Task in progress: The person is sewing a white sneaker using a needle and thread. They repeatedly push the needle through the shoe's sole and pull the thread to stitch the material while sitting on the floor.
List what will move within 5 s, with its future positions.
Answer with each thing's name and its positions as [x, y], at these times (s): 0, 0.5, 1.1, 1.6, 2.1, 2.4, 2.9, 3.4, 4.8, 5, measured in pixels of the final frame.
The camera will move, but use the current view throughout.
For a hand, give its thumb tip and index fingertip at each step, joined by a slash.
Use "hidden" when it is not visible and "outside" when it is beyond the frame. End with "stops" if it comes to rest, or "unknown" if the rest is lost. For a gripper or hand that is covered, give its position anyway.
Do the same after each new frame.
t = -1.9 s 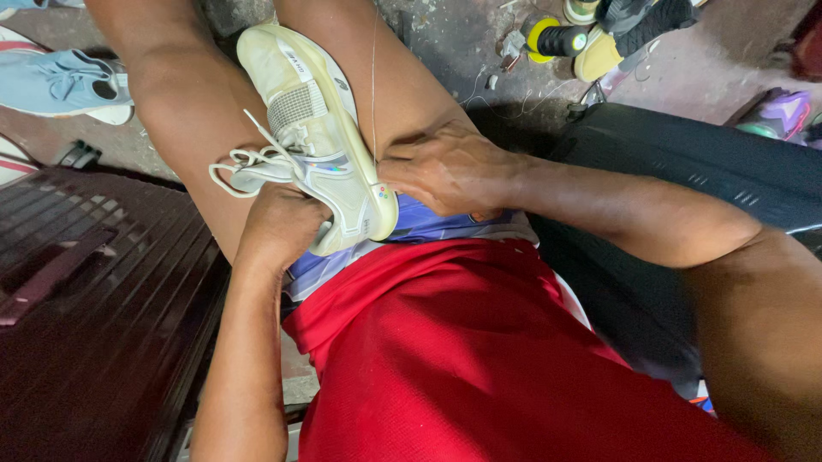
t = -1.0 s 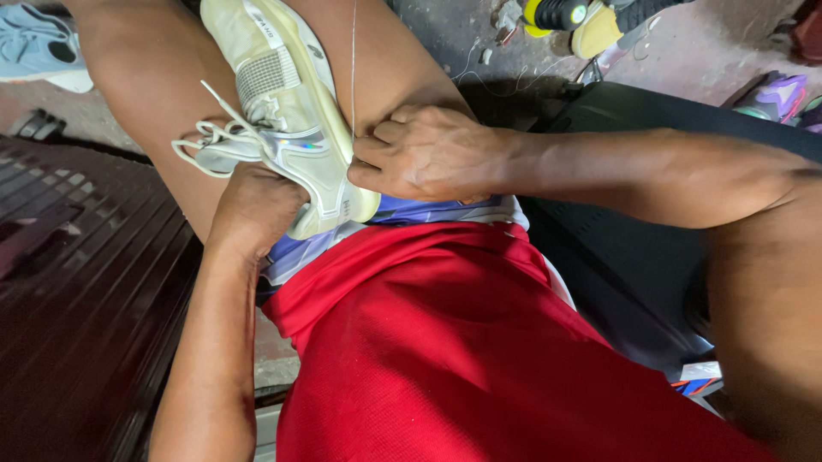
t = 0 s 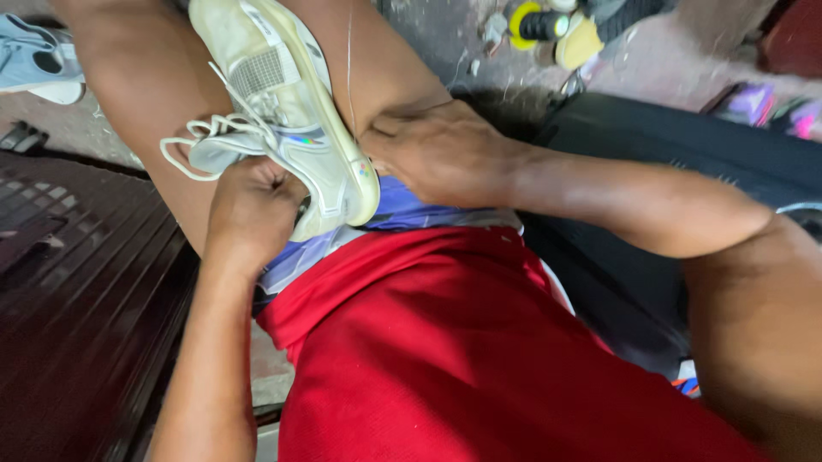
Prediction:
white sneaker: [285, 118] [287, 115] [278, 120] [293, 108] [302, 101] [333, 114] [326, 106] [314, 116] [280, 113] [283, 116]
sewing awl needle with yellow handle: [375, 164] [391, 144] hidden hidden [385, 130] [388, 150] [385, 146] hidden [381, 135] [380, 137]
white sewing thread: [349, 74] [350, 68] [342, 79] [346, 65] [350, 52] [377, 60] [371, 56] [370, 69] [351, 80] [349, 83]
left hand: [306, 178]/[313, 187] [309, 187]/[302, 203] [305, 192]/[302, 207] [309, 180]/[323, 165] [329, 154]/[340, 138] [348, 164]/[355, 147] [352, 157]/[360, 138] [331, 179]/[330, 158] [317, 172]/[329, 162] [306, 173]/[302, 175]
right hand: [384, 169]/[377, 145] [368, 154]/[368, 153] [369, 167]/[363, 160] [370, 144]/[387, 141] [367, 152]/[362, 137] [403, 167]/[383, 151] [391, 163]/[391, 146] [404, 170]/[389, 156] [366, 176]/[403, 125] [378, 144]/[403, 122]

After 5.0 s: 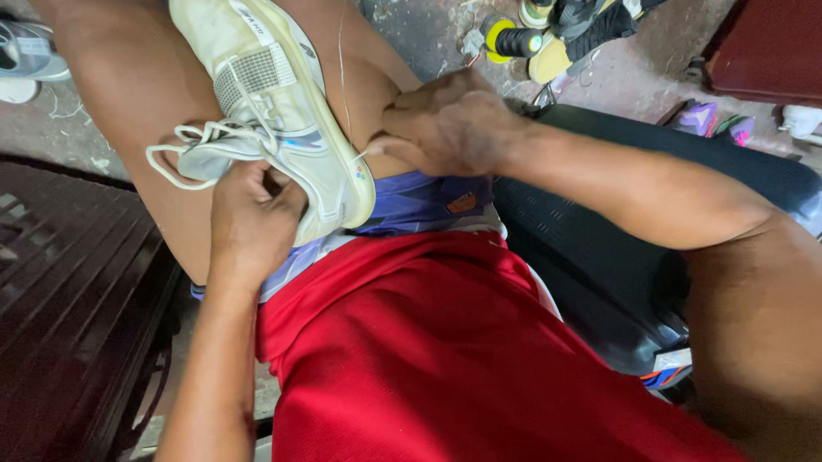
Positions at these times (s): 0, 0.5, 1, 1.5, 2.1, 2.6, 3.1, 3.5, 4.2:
white sneaker: [274, 123] [270, 110] [270, 107] [275, 103] [262, 98] [274, 98] [276, 102] [277, 100] [271, 115]
sewing awl needle with yellow handle: [375, 148] [387, 151] [387, 155] [367, 137] [387, 138] [372, 154] hidden hidden [382, 171]
white sewing thread: [344, 92] [339, 86] [341, 85] [344, 76] [376, 74] [345, 174] [421, 121] [377, 124] [393, 101]
left hand: [297, 183]/[292, 185] [321, 204]/[303, 188] [357, 155]/[346, 145] [328, 158]/[323, 157] [339, 196]/[324, 143] [381, 199]/[322, 96] [383, 206]/[312, 96] [383, 194]/[302, 86] [289, 197]/[286, 178]
right hand: [374, 154]/[397, 133] [389, 158]/[405, 138] [391, 160]/[415, 145] [373, 150]/[363, 124] [371, 172]/[370, 143] [365, 175]/[368, 163] unknown

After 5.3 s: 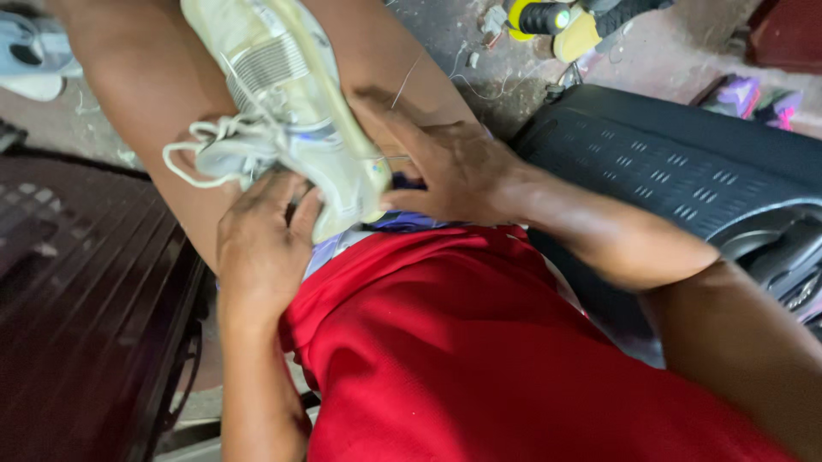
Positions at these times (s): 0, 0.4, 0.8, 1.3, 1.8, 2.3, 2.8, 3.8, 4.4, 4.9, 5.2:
sewing awl needle with yellow handle: [396, 160] [403, 165] [415, 142] [395, 115] [354, 133] [427, 24] [389, 175] [362, 167] hidden hidden hidden
white sewing thread: [405, 83] [408, 76] [409, 79] [391, 66] [380, 76] [372, 113] [376, 88] stops
left hand: [316, 195]/[306, 179] [314, 194]/[291, 209] [307, 197]/[286, 221] [321, 190]/[314, 186] [322, 195]/[312, 203] [325, 179]/[328, 165] [319, 194]/[320, 174] [328, 180]/[326, 166] [327, 178]/[325, 167] stops
right hand: [385, 205]/[361, 98] [384, 191]/[361, 90] [390, 157]/[402, 152] [374, 114]/[376, 133] [313, 131]/[342, 139] [409, 58]/[396, 55] [401, 180]/[374, 162] [382, 168]/[368, 161] [391, 164]/[365, 161] [379, 176]/[370, 168] [369, 174]/[367, 172]

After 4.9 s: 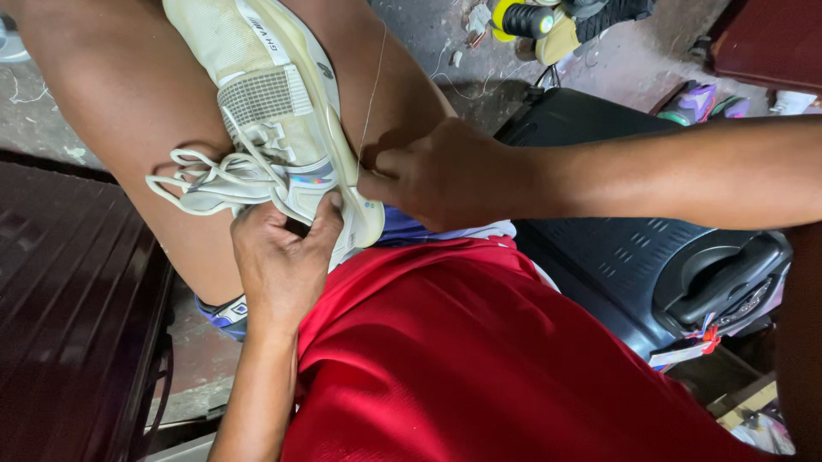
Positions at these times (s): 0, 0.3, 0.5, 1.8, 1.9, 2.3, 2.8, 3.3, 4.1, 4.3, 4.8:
white sneaker: [283, 135] [284, 132] [285, 132] [282, 140] [277, 144] [291, 153] [290, 142] [294, 139] [284, 137] [281, 137] [269, 137]
sewing awl needle with yellow handle: hidden hidden hidden [391, 168] [396, 162] [393, 171] [399, 161] [410, 174] [395, 165] [391, 162] [383, 157]
white sewing thread: [371, 96] [371, 96] [371, 96] [375, 81] [368, 82] [375, 82] [378, 81] [376, 80] [362, 83] [368, 79] [361, 78]
left hand: [331, 199]/[330, 188] [333, 198]/[333, 190] [333, 198]/[331, 186] [267, 233]/[266, 225] [207, 269]/[218, 270] [312, 244]/[295, 221] [261, 232]/[272, 234] [306, 200]/[307, 204] [311, 203]/[305, 180] [312, 204]/[306, 181] [306, 209]/[313, 195]
right hand: [388, 194]/[378, 185] [378, 192]/[375, 189] [378, 193]/[373, 192] [370, 186]/[376, 178] [378, 184]/[385, 183] [388, 179]/[395, 183] [383, 173]/[392, 173] [382, 196]/[388, 182] [374, 188]/[364, 164] [359, 200]/[369, 168] [365, 200]/[409, 153]

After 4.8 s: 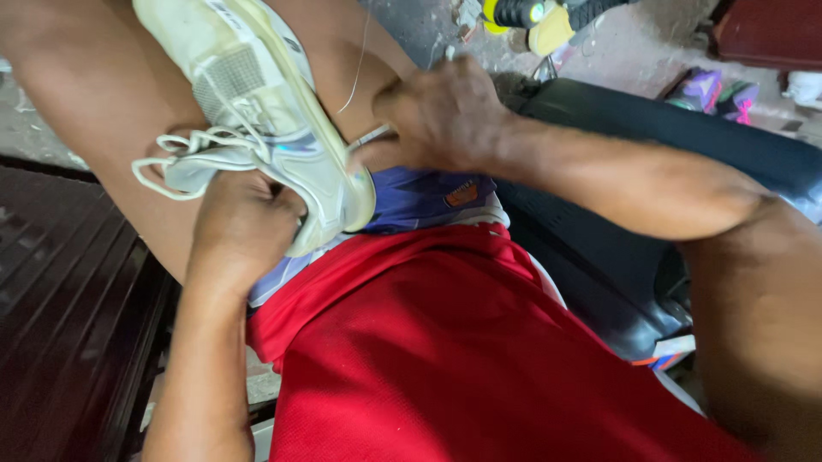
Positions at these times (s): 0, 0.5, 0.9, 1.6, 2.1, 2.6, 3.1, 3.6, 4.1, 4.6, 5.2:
white sneaker: [263, 115] [262, 111] [274, 96] [283, 88] [288, 87] [288, 88] [283, 88] [284, 102] [282, 106] [282, 103] [279, 109]
sewing awl needle with yellow handle: [375, 135] [395, 122] [390, 126] [425, 131] [407, 133] [387, 136] [368, 139] [387, 150] [381, 152] [387, 150] [370, 133]
white sewing thread: [357, 71] [363, 134] [368, 85] [356, 155] [373, 122] [339, 170] [385, 48] [380, 59] [224, 232] [378, 51] [256, 228]
left hand: [301, 186]/[308, 173] [277, 199]/[271, 193] [365, 151]/[357, 141] [350, 176]/[358, 107] [392, 188]/[302, 68] [394, 186]/[320, 60] [380, 176]/[325, 74] [306, 195]/[288, 203] [162, 270]/[145, 314] [295, 196]/[283, 186] [213, 217]/[218, 265]
right hand: [358, 177]/[401, 132] [393, 133]/[403, 112] [386, 156]/[405, 141] [410, 174]/[403, 165] [398, 97]/[394, 73] outside [374, 149]/[345, 116] [355, 208]/[335, 135] [337, 205]/[330, 139] [365, 195]/[346, 81] [361, 205]/[349, 106]

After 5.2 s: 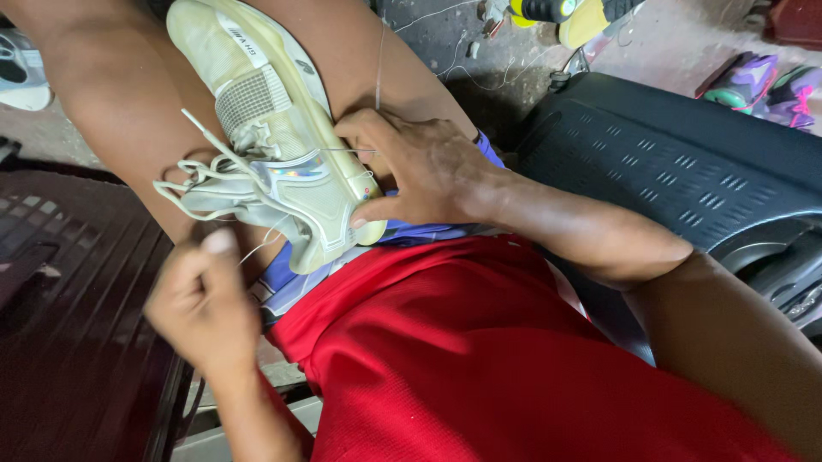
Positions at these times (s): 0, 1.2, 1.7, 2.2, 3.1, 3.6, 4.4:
white sneaker: [276, 135] [279, 135] [276, 133] [274, 132] [252, 144] [261, 142] [279, 135]
sewing awl needle with yellow handle: [365, 153] [397, 151] [354, 154] [363, 171] [378, 197] [368, 192] [350, 182]
white sewing thread: [262, 244] [187, 229] [373, 78] [368, 69] [357, 64] stops
left hand: [221, 236]/[227, 279] [295, 217]/[284, 208] [313, 211]/[306, 216] [321, 211]/[306, 194] [316, 222]/[295, 192] [319, 212]/[316, 198] [329, 200]/[324, 193]
right hand: [358, 222]/[343, 127] [377, 177]/[387, 148] [313, 167]/[336, 165] [324, 144]/[329, 148] [394, 200]/[361, 187] [387, 194]/[356, 186] [380, 193]/[366, 183]

